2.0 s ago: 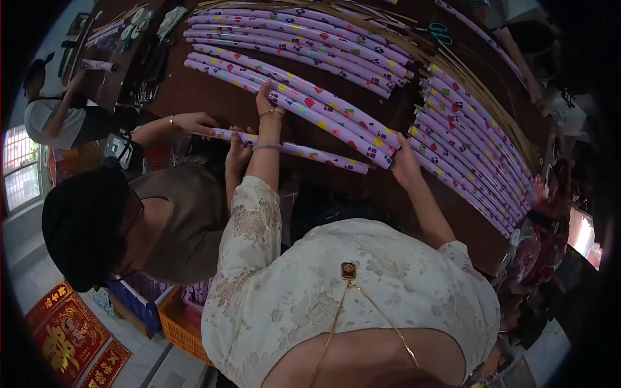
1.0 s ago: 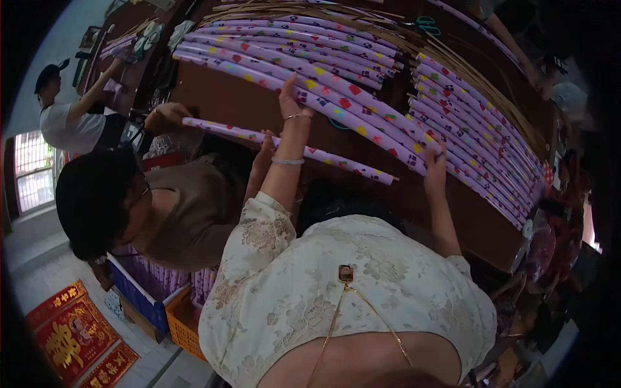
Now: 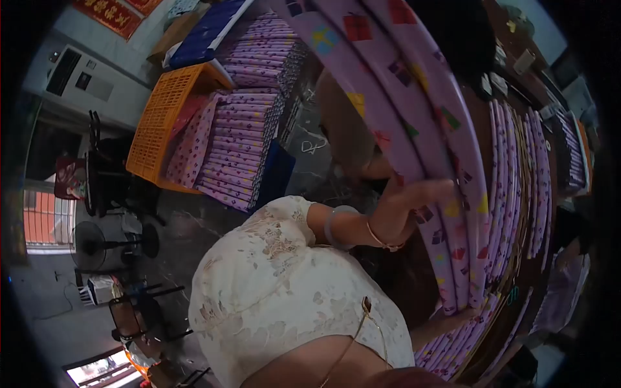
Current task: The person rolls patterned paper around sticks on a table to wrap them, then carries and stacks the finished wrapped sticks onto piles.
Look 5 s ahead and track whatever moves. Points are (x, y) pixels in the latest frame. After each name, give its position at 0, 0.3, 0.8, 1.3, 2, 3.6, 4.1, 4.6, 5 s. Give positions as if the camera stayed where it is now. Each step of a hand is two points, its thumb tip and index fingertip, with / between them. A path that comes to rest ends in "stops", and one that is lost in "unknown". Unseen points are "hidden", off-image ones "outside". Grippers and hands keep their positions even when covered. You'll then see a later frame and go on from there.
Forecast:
bunch of three purple paper-wrapped sticks: (437, 155) (303, 92) (264, 80) (263, 62) (251, 71) (251, 78) stops
thin white paper strip: hidden hidden hidden hidden hidden (300, 32) (346, 81) hidden hidden
left hand: (439, 189)/(449, 156) (272, 79)/(292, 65) (253, 72)/(262, 71) (244, 54)/(250, 55) (235, 57)/(222, 59) (242, 56)/(240, 51) (242, 55)/(239, 51) (243, 55)/(240, 54) (225, 193)/(225, 193)
right hand: (472, 317)/(474, 301) (436, 220)/(439, 208) (305, 105)/(320, 108) (300, 51)/(307, 52) (283, 54)/(286, 55) (312, 32)/(317, 26) (334, 85)/(346, 85) (311, 129)/(314, 135) (320, 132)/(322, 135)

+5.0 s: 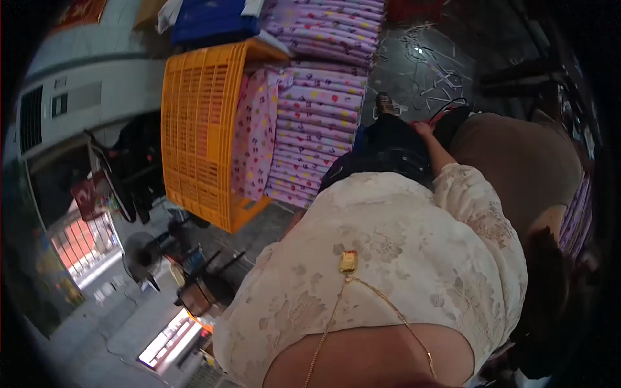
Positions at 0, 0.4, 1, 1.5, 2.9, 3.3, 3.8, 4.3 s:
loose purple patterned paper sheet: (256, 131) (256, 131) (256, 131) (256, 131) (279, 130) (294, 129) (317, 112) (191, 128)
left hand: (316, 217)/(315, 215) (319, 204)/(320, 205) (333, 188)/(334, 189) (331, 209)/(330, 211) (252, 135)/(243, 132) (268, 148)/(259, 135) (264, 170)/(248, 156) (153, 152)/(128, 150)
right hand: (414, 127)/(415, 129) (384, 130)/(383, 129) (449, 118)/(446, 105) (427, 170)/(434, 157) (384, 173)/(383, 162) (395, 193)/(395, 184) (391, 188)/(390, 180) (397, 187)/(397, 181)

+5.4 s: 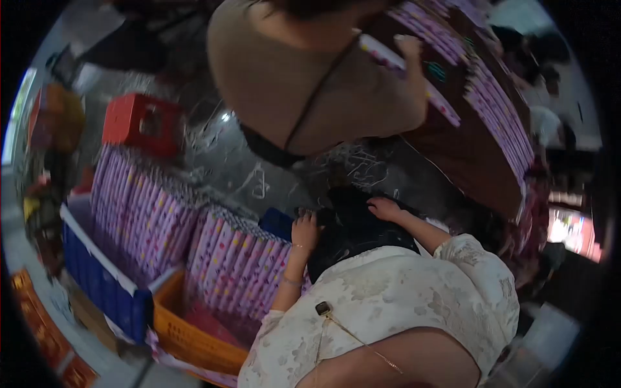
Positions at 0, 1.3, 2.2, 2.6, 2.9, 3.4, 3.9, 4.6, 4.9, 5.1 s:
bunch of three purple paper-wrapped sticks: hidden (421, 18) (421, 18) (423, 15) (421, 15) (419, 12) (415, 17) (406, 18) stops
left hand: (322, 228)/(315, 214) (564, 90)/(564, 93) (423, 26)/(415, 27) (417, 20)/(408, 22) (414, 19)/(406, 21) (409, 19)/(403, 21) (407, 26)/(398, 28) (405, 33)/(385, 22) stops
right hand: (370, 207)/(369, 201) (447, 174)/(446, 176) (471, 70)/(470, 69) (467, 64)/(466, 61) (464, 60)/(463, 58) (462, 56)/(462, 56) (457, 71)/(459, 70) (455, 60)/(453, 67) stops

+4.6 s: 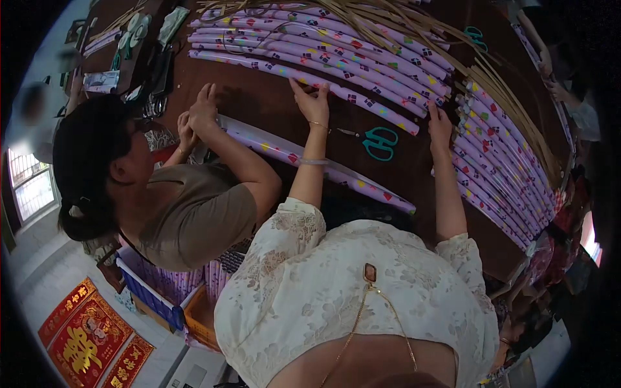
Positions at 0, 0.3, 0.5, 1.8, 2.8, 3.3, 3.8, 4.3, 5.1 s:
bunch of three purple paper-wrapped sticks: (312, 70) (307, 70) (307, 76) (300, 79) (296, 72) (303, 72) (317, 77) stops
left hand: (327, 86)/(292, 79) (327, 86)/(295, 75) (327, 86)/(295, 74) (319, 92)/(293, 79) (327, 89)/(315, 72) stops
right hand: (431, 103)/(431, 109) (425, 109)/(425, 112) (423, 120)/(423, 121) (415, 127)/(414, 128) (369, 52)/(371, 49) (438, 74)/(444, 67) (429, 116)/(425, 119) (425, 121)/(423, 119) (423, 125)/(422, 122)

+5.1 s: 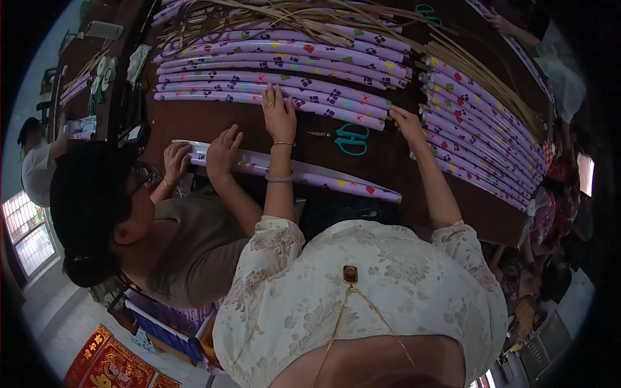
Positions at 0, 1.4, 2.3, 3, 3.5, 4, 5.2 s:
bunch of three purple paper-wrapped sticks: (277, 88) (275, 90) (277, 90) (274, 93) (261, 99) (273, 96) (370, 172)
left hand: (290, 98)/(278, 86) (291, 102)/(279, 88) (291, 102)/(280, 89) (271, 102)/(248, 104) (233, 95)/(240, 88) (246, 90)/(250, 85) (428, 217)/(420, 195)
right hand: (391, 111)/(390, 108) (389, 107)/(388, 107) (405, 106)/(392, 108) (396, 110)/(383, 111) (398, 123)/(386, 125) (412, 116)/(402, 117) (478, 200)/(468, 197)

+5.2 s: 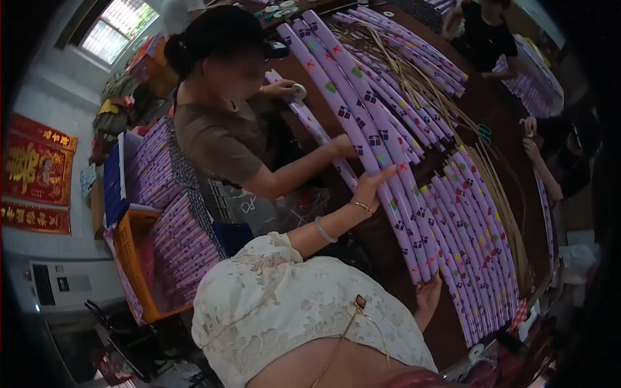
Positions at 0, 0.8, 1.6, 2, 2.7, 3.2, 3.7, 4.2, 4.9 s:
bunch of three purple paper-wrapped sticks: (374, 145) (213, 234) (199, 224) (176, 205) (152, 173) (155, 168) (158, 172) stops
left hand: (391, 167)/(393, 162) (215, 237)/(217, 231) (191, 219)/(197, 217) (169, 200)/(174, 198) (145, 175)/(151, 175) (144, 183)/(146, 185) (150, 173)/(147, 173) stops
right hand: (438, 273)/(430, 266) (358, 230)/(348, 233) (292, 226)/(289, 229) (216, 203)/(222, 206) (173, 152)/(175, 156) (175, 140)/(177, 144) (175, 151)/(176, 154) (175, 153)/(176, 157) (174, 155)/(176, 160)

